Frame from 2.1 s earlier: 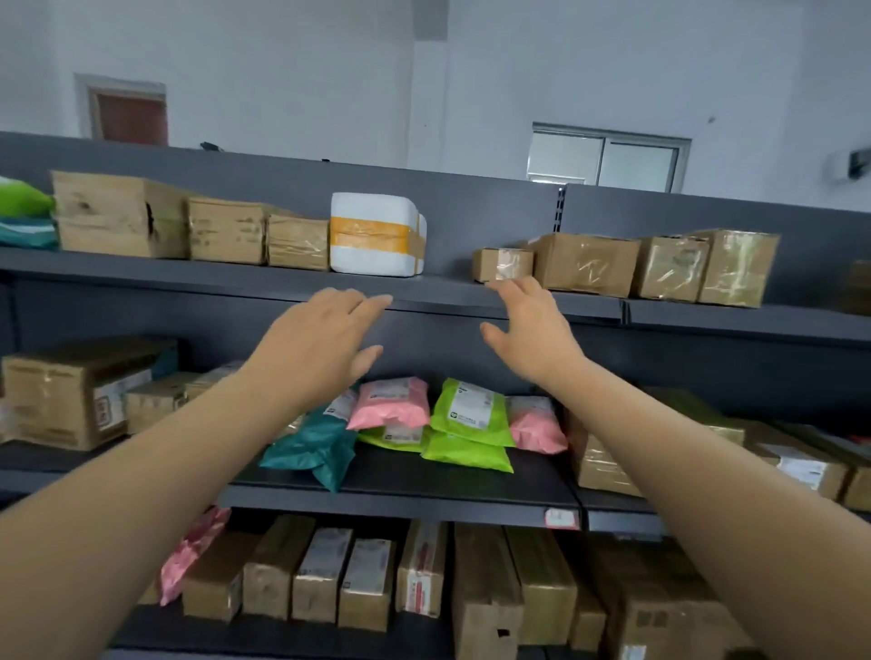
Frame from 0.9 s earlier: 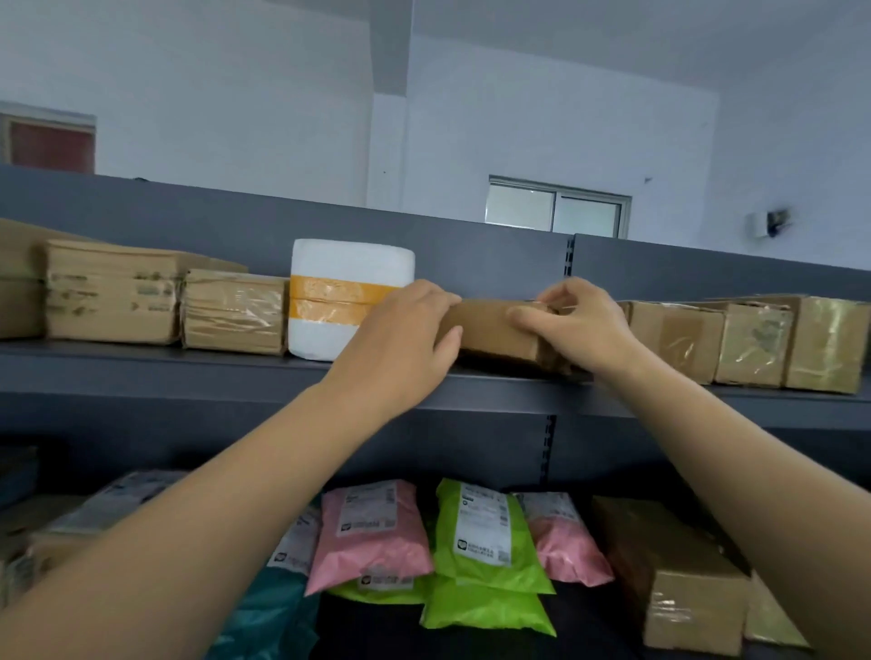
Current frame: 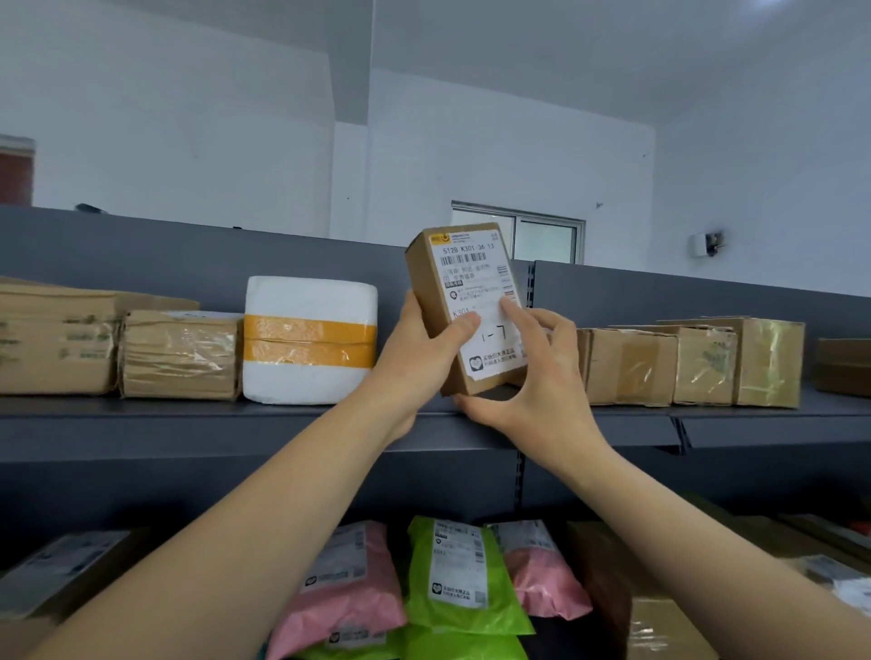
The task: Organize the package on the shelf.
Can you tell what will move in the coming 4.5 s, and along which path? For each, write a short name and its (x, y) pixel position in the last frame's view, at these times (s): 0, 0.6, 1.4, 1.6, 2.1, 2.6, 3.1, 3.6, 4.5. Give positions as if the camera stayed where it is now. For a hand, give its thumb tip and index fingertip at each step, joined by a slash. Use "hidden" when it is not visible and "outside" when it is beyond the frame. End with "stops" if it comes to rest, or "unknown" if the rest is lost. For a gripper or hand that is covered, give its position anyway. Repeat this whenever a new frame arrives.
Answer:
small cardboard box with white label: (467, 308) (472, 370) (482, 372) (473, 372) (451, 372) stops
long flat cardboard box: (626, 366) (626, 366) (567, 335) (570, 331) (608, 313) (624, 363) (601, 363) (588, 364) (576, 364)
left hand: (474, 313)/(454, 283) (470, 369)/(467, 330) (480, 361)/(478, 322) (509, 354)/(507, 317) (595, 306)/(553, 293) (593, 351)/(562, 312) (583, 356)/(577, 322) (579, 322)/(555, 312) (634, 341)/(604, 312)
right hand: (454, 396)/(500, 298) (507, 351)/(514, 302) (587, 360)/(630, 340) (586, 365)/(627, 343) (600, 381)/(627, 350) (599, 390)/(610, 352) (615, 361)/(653, 325) (597, 353)/(637, 321) (673, 344)/(697, 317)

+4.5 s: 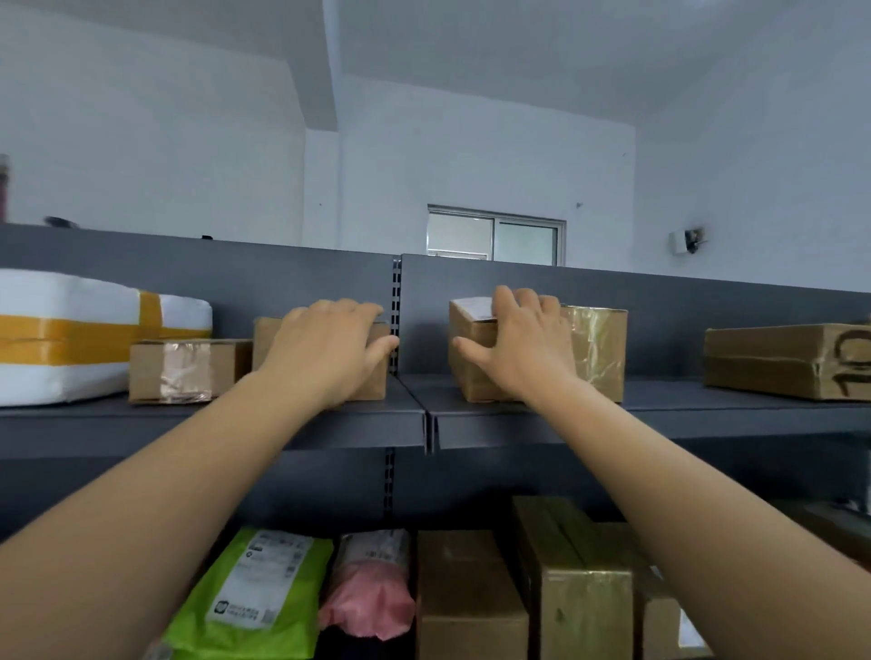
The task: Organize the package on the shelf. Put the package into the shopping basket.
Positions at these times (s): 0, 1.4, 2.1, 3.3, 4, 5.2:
cardboard box with shiny clear tape: (490, 350) (451, 358) stops
yellow-taped box with red-bordered sticker: (596, 352) (554, 352) (546, 337) outside hidden hidden
left hand: (396, 331)/(384, 301) (447, 323)/(431, 308) (442, 322)/(427, 302) outside unknown
right hand: (456, 334)/(495, 304) (548, 314)/(578, 257) (567, 338)/(620, 288) outside unknown

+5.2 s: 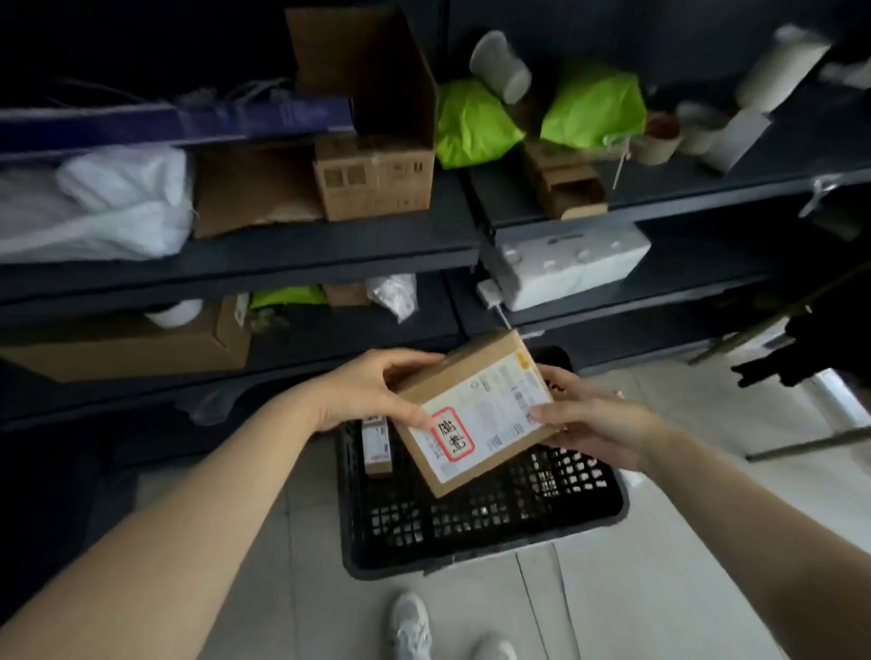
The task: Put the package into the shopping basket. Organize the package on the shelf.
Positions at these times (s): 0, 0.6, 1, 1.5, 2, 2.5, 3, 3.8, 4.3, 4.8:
yellow-taped box with red-bordered sticker: (476, 411) (440, 413) (415, 416) stops
left hand: (437, 429)/(450, 359) (352, 411)/(329, 378) (344, 413)/(325, 384) (320, 404)/(304, 366) unknown
right hand: (530, 420)/(516, 375) (460, 416)/(459, 423) (432, 419)/(439, 414) (432, 415)/(449, 389) (5, 305)/outside unknown

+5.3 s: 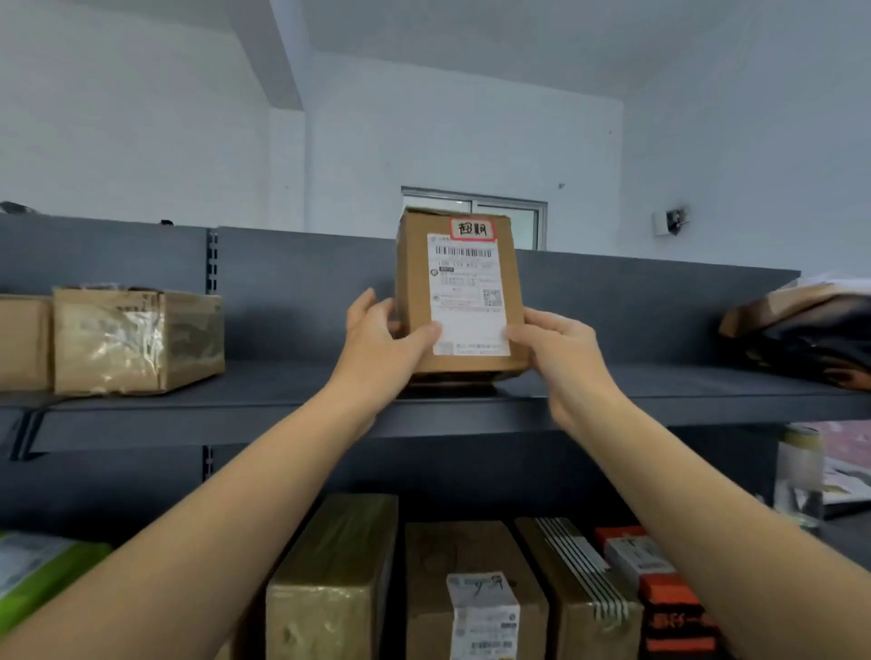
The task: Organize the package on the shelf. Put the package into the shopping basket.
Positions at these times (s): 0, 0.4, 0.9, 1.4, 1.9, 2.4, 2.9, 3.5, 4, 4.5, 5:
cardboard box marked 10: (460, 295) (492, 273) hidden hidden hidden hidden hidden hidden hidden hidden hidden
left hand: (436, 322)/(410, 290) (449, 348)/(427, 253) unknown
right hand: (503, 336)/(494, 309) (527, 390)/(552, 349) unknown

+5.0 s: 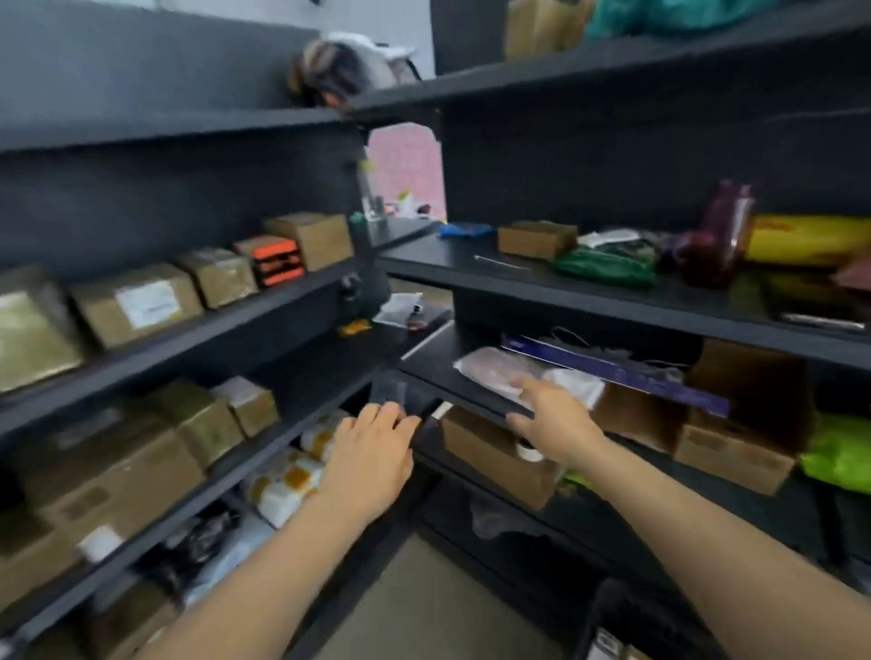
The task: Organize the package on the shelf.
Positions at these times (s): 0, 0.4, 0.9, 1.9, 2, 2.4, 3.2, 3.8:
left hand: (398, 481)/(405, 440) (136, 409)/(153, 368) (127, 337)/(134, 303) (278, 256)/(260, 234) (278, 263)/(262, 243) (276, 261)/(261, 243) (223, 257)/(223, 270) (225, 256)/(226, 266)
right hand: (507, 412)/(510, 379) (287, 359)/(299, 321) (251, 326)/(261, 294) (303, 246)/(315, 217) (301, 251)/(311, 224) (311, 251)/(324, 230) (259, 259)/(272, 241) (267, 249)/(274, 227)

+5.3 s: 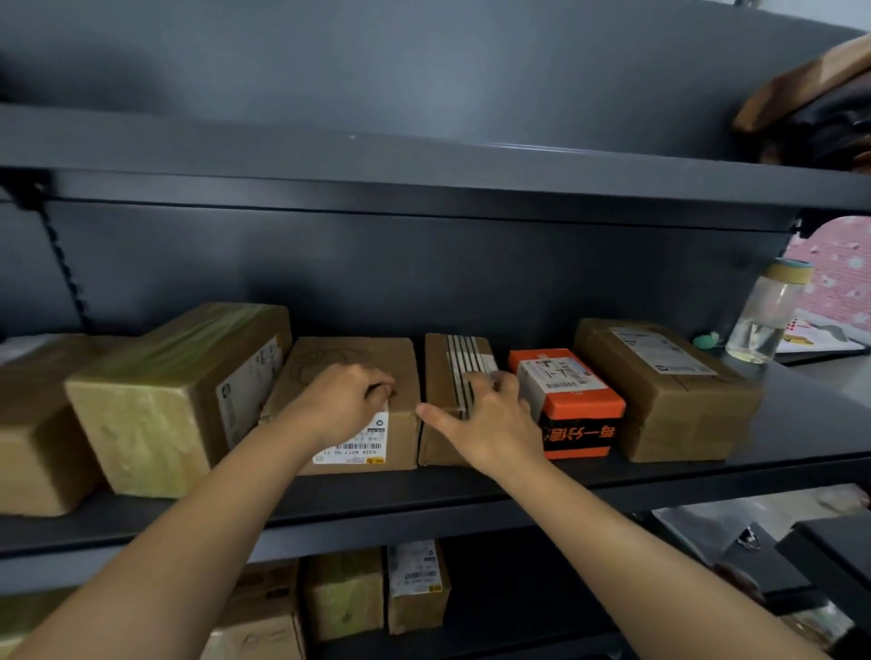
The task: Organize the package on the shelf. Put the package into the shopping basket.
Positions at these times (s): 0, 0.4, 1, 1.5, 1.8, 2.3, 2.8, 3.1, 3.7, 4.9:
narrow box with striped tape: (459, 395) (470, 395) (493, 326) (516, 332) (573, 352) (615, 606) hidden hidden hidden hidden
left hand: (388, 385)/(395, 372) (405, 371)/(404, 356) (489, 334)/(464, 327) (507, 347)/(463, 324) (575, 385)/(490, 303) (617, 619)/(613, 469) unknown
right hand: (418, 404)/(465, 369) (453, 399)/(493, 348) (479, 428)/(481, 332) (500, 408)/(526, 326) (544, 447)/(592, 344) outside/(797, 574) unknown

